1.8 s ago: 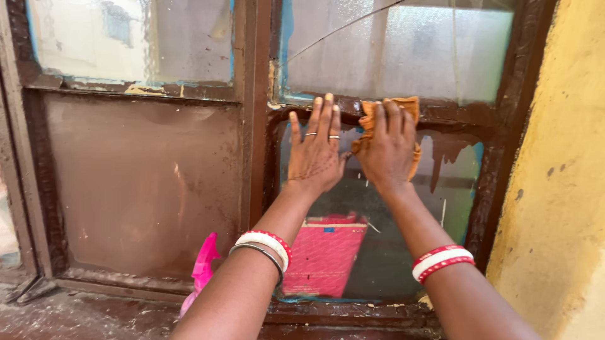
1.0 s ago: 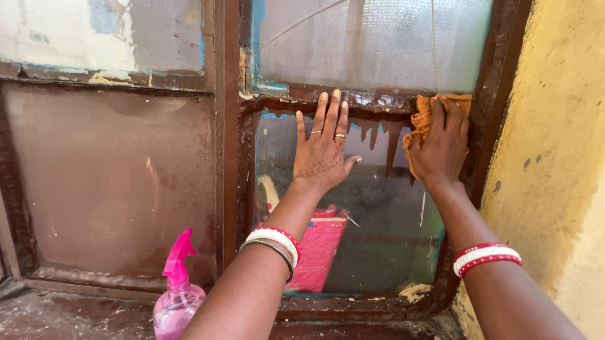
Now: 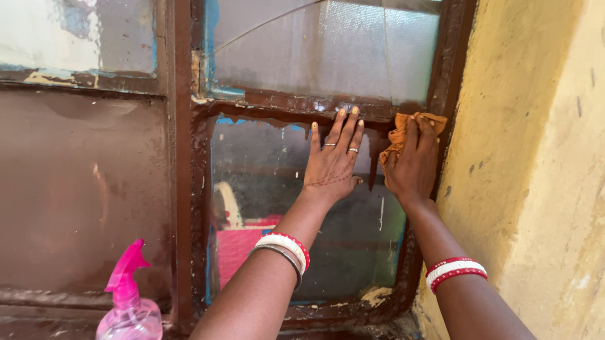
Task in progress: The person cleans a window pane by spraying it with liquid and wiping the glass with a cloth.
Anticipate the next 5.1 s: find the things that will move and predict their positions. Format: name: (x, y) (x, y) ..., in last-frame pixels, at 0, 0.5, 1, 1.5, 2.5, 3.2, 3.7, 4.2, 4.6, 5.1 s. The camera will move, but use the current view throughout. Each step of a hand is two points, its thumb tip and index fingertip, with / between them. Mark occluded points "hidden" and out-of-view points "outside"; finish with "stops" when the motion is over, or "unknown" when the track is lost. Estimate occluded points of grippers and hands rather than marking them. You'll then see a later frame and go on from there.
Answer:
orange cloth: (410, 140) (383, 142) (320, 137) (251, 165) (224, 182) (228, 186) (221, 179) (218, 211) (243, 187) (252, 189)
left hand: (360, 182)/(360, 121) (319, 172)/(315, 120) (258, 175)/(245, 124) (196, 190)/(195, 149) (179, 215)/(187, 173) (166, 245)/(178, 199) (166, 242)/(172, 200) (170, 258)/(174, 218) (195, 249)/(189, 204) (189, 238)/(186, 195)
right hand: (393, 152)/(413, 117) (360, 146)/(380, 114) (297, 145)/(311, 105) (230, 183)/(223, 145) (201, 198)/(194, 161) (207, 201)/(197, 175) (201, 194)/(189, 168) (199, 233)/(183, 209) (230, 203)/(213, 181) (242, 203)/(233, 174)

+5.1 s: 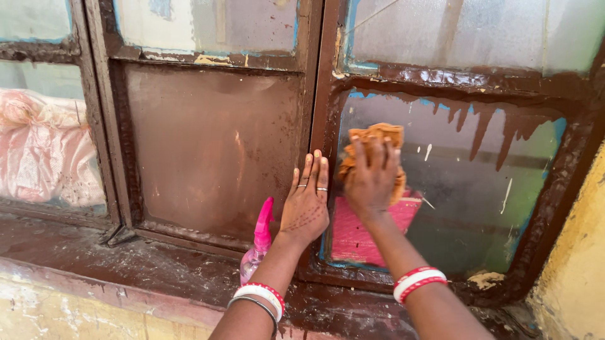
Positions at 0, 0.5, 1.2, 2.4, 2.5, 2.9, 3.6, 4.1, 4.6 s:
orange cloth: (374, 156) (353, 138) (360, 162) (390, 140) (376, 127) (354, 146) (349, 173) (398, 142) (446, 153)
left hand: (320, 193)/(321, 157) (306, 195)/(311, 158) (322, 201)/(326, 162) (336, 166)/(335, 130) (332, 161)/(332, 127) (315, 170)/(316, 137) (316, 186)/(315, 159) (348, 181)/(344, 144) (362, 175)/(345, 133)
right hand: (363, 167)/(359, 141) (336, 152)/(333, 122) (345, 177)/(336, 151) (375, 152)/(371, 123) (359, 144)/(355, 115) (337, 167)/(331, 138) (327, 194)/(326, 169) (392, 156)/(385, 128) (425, 160)/(438, 129)

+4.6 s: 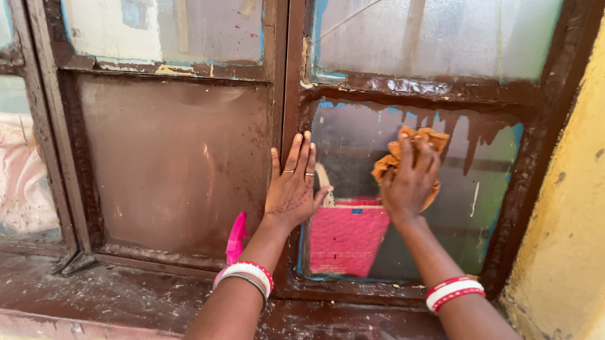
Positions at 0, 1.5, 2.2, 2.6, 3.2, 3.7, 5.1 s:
orange cloth: (413, 161) (333, 173) (321, 188) (315, 212) (303, 254) (317, 274) (427, 312)
left hand: (331, 187)/(311, 143) (321, 207)/(301, 165) (312, 245)/(289, 210) (304, 261)/(281, 229) (300, 288)/(271, 259) (311, 293)/(281, 277) (387, 327)/(377, 290)
right hand: (394, 169)/(405, 137) (309, 192)/(310, 165) (310, 204)/(303, 179) (301, 228)/(292, 204) (290, 282)/(281, 253) (298, 302)/(290, 272) (429, 320)/(417, 294)

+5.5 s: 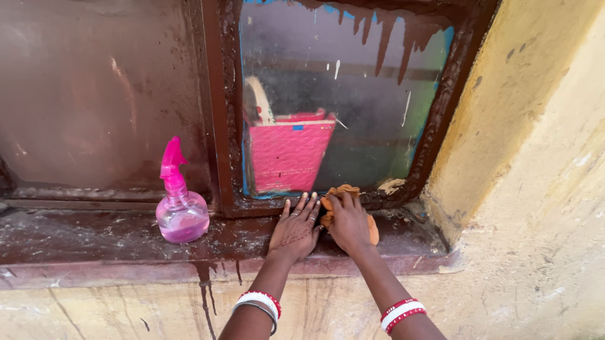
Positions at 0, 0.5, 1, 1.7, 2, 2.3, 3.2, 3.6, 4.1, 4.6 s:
orange cloth: (346, 209) (373, 204) (389, 207) (403, 170) (425, 116) (419, 135) (308, 91) (391, 78) (355, 57) (293, 44)
left hand: (319, 228)/(318, 202) (348, 225)/(346, 199) (363, 226)/(361, 200) (369, 207)/(372, 179) (352, 183)/(367, 158) (343, 177)/(355, 144) (279, 135)/(269, 94) (276, 118)/(263, 73) (273, 110)/(260, 70) (274, 112)/(261, 71)
right hand: (334, 218)/(331, 194) (370, 215)/(362, 195) (383, 216)/(376, 196) (402, 172)/(421, 155) (418, 122)/(442, 100) (409, 140)/(431, 119) (295, 110)/(293, 75) (376, 96)/(392, 59) (335, 64)/(359, 27) (285, 71)/(282, 31)

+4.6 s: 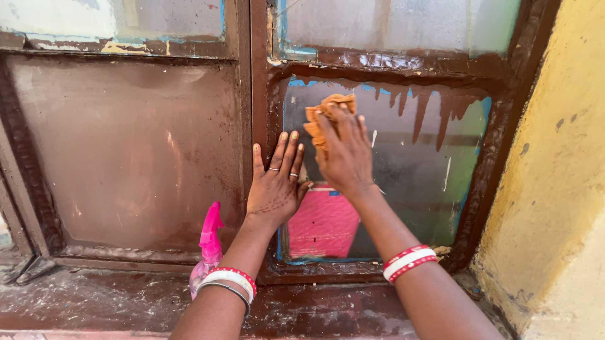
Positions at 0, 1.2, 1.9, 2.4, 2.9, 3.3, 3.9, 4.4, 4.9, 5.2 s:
orange cloth: (332, 121) (318, 168) (426, 150) (438, 175) (379, 171) (392, 157) (313, 127) (310, 164) (318, 119) (318, 99)
left hand: (311, 181)/(300, 144) (316, 193)/(297, 149) (375, 184)/(365, 146) (381, 193)/(366, 147) (374, 198)/(371, 153) (341, 199)/(343, 153) (301, 168)/(282, 117) (298, 165)/(278, 119) (277, 161)/(276, 120) (284, 152)/(278, 105)
right hand: (323, 144)/(323, 110) (305, 200)/(300, 171) (412, 170)/(416, 140) (421, 186)/(435, 162) (363, 194)/(361, 173) (369, 166)/(382, 136) (289, 137)/(289, 107) (283, 187)/(280, 155) (297, 130)/(294, 99) (301, 119)/(299, 82)

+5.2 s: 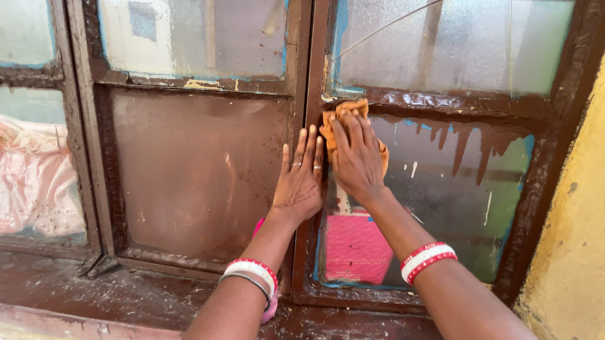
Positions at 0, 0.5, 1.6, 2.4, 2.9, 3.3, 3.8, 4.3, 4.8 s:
orange cloth: (352, 132) (369, 115) (432, 121) (454, 120) (477, 121) (441, 119) (498, 120) (454, 123) (382, 115)
left hand: (320, 174)/(318, 136) (349, 166)/(329, 120) (362, 163)/(339, 111) (409, 153)/(390, 95) (414, 151)/(391, 96) (412, 151)/(393, 96) (417, 155)/(392, 97) (393, 161)/(390, 101) (338, 161)/(330, 108)
right hand: (337, 147)/(336, 118) (349, 122)/(348, 91) (413, 125)/(426, 92) (434, 131)/(440, 95) (457, 126)/(472, 93) (418, 125)/(428, 93) (479, 130)/(492, 95) (433, 129)/(446, 95) (356, 123)/(364, 88)

